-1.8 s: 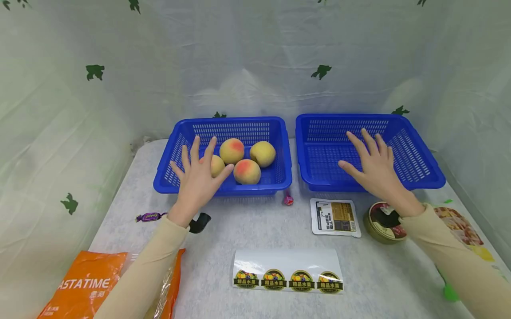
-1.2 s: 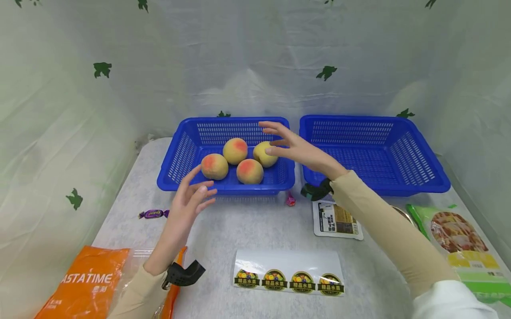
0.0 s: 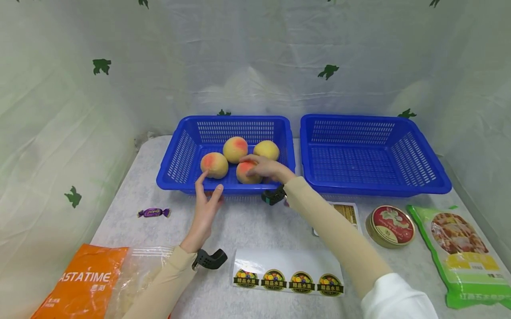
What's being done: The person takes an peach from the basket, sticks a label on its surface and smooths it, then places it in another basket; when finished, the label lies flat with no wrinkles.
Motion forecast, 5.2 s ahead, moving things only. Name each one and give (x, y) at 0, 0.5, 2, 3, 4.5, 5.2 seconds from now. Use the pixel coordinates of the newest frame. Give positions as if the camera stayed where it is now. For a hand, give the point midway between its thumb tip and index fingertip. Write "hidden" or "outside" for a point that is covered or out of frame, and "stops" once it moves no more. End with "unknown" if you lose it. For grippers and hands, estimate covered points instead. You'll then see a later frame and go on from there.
yellow-pink peach: (248, 172) (248, 160) (278, 224) stops
left hand: (206, 178) (207, 178) (208, 178) (219, 188) (294, 287) (290, 279)
right hand: (236, 168) (238, 152) (265, 219) (291, 215) (314, 284) (309, 275)

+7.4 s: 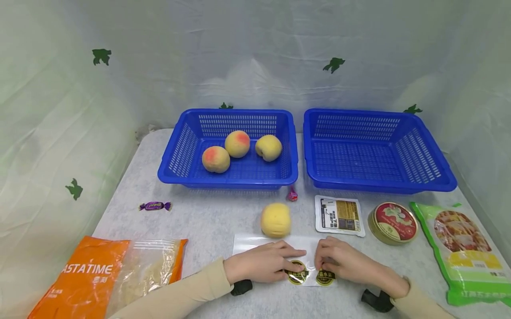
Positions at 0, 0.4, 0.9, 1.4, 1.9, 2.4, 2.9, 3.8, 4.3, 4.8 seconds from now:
black and gold fruit label: (324, 276) (318, 251) (280, 221) (278, 218) (277, 219) (277, 218) (277, 220) stops
left hand: (289, 272) (290, 271) (294, 275) (263, 221) (264, 216) (266, 215) (267, 215) (270, 220) (272, 223) (268, 219)
right hand: (311, 268) (309, 244) (272, 214) (266, 209) (269, 210) (275, 217) (276, 212) (277, 213) (277, 220) (274, 220)

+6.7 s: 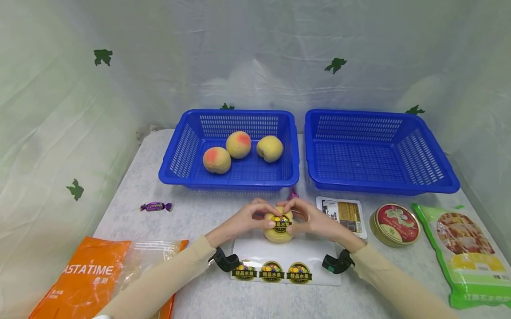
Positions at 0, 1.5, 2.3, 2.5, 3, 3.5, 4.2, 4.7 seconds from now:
yellow-pink peach: (279, 225) (279, 226) (294, 221) (315, 194) (343, 155) (341, 164) (330, 171) (330, 171)
black and gold fruit label: (280, 223) (281, 224) (297, 219) (316, 194) (347, 151) (346, 159) (336, 169) (336, 169)
left hand: (270, 219) (270, 215) (295, 217) (314, 193) (344, 152) (341, 162) (336, 152) (258, 152)
right hand: (278, 221) (279, 213) (365, 186) (367, 183) stops

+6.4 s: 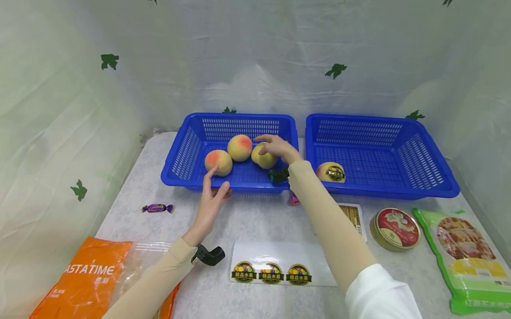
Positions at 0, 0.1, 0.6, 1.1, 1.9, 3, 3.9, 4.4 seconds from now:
yellow peach: (264, 155) (262, 159) (262, 152) (270, 141) (295, 216) (291, 223) stops
left hand: (215, 174) (215, 174) (215, 175) (215, 175) (217, 175) (216, 175) (275, 273) (274, 274)
right hand: (250, 148) (250, 152) (251, 144) (266, 130) (290, 206) (286, 217) (294, 259) (289, 268)

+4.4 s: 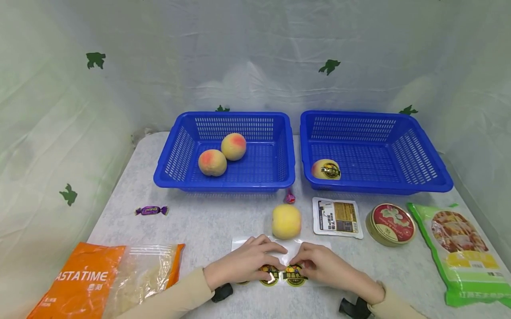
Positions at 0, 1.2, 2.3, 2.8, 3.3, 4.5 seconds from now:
black and gold fruit label: (295, 275) (295, 276) (288, 224) stops
left hand: (271, 274) (269, 276) (271, 273) (272, 237) (275, 220) (278, 217)
right hand: (287, 268) (287, 267) (284, 217) (281, 215) (282, 216) (287, 216)

